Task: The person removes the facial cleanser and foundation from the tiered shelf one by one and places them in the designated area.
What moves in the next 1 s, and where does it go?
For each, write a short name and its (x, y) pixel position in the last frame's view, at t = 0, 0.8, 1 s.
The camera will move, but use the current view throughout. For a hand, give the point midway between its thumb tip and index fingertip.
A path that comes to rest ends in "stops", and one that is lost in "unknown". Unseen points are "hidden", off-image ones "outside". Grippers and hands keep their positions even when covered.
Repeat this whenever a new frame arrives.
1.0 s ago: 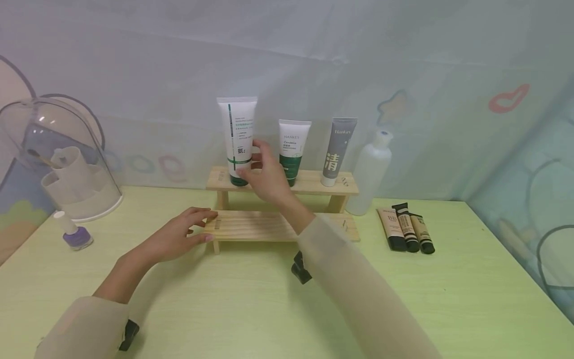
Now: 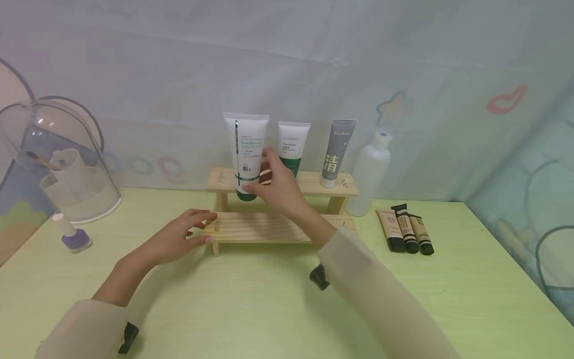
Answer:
large white cleanser tube with green cap: (247, 156) (272, 172) (277, 178)
right hand: (249, 171) (272, 185) (278, 190)

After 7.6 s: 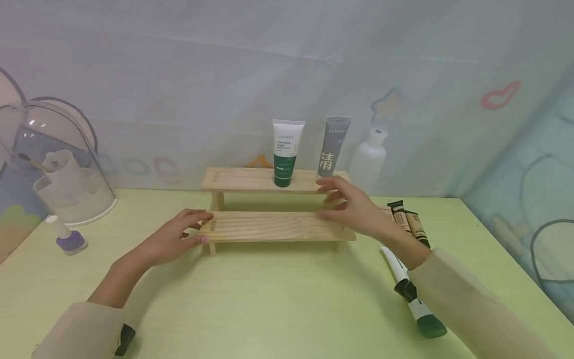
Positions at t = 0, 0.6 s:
right hand: (313, 198) (294, 176)

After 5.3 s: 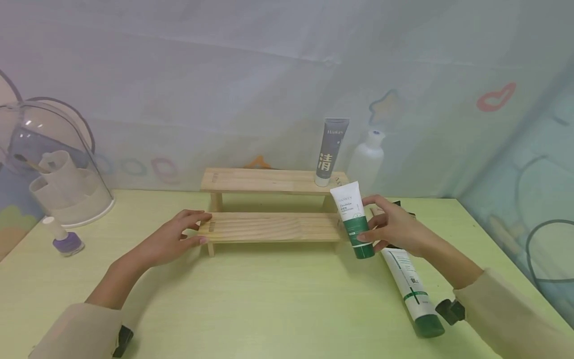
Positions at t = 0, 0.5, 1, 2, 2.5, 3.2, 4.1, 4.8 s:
half white, half green cleanser tube: (354, 219) (387, 234) (423, 248) (435, 281) stops
right hand: (351, 218) (381, 230) (415, 243) (425, 272) (421, 271) (427, 275) (435, 265) (425, 247)

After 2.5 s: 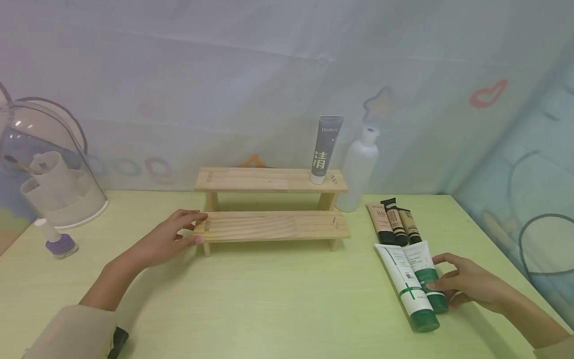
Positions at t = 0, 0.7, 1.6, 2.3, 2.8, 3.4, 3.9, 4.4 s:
right hand: (416, 267) (422, 271) (430, 261) (420, 244) (406, 236) (378, 228) (360, 217) (344, 197)

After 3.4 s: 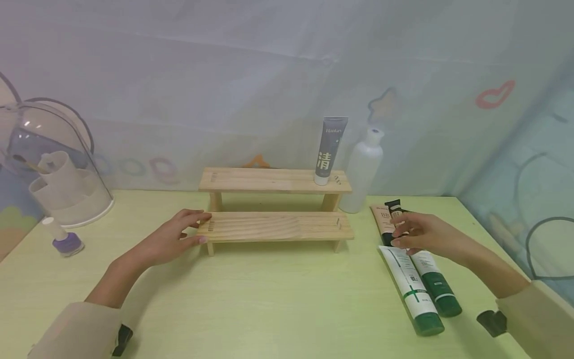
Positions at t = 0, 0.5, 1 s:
right hand: (382, 229) (364, 218) (348, 198)

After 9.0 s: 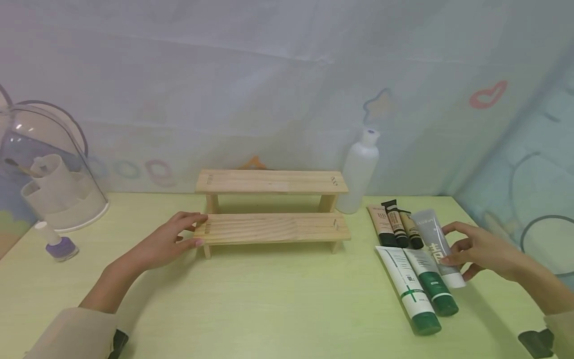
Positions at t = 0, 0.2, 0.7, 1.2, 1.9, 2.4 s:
gray cleanser tube with white cap: hidden (447, 255) (460, 275) (459, 284) (455, 282) hidden

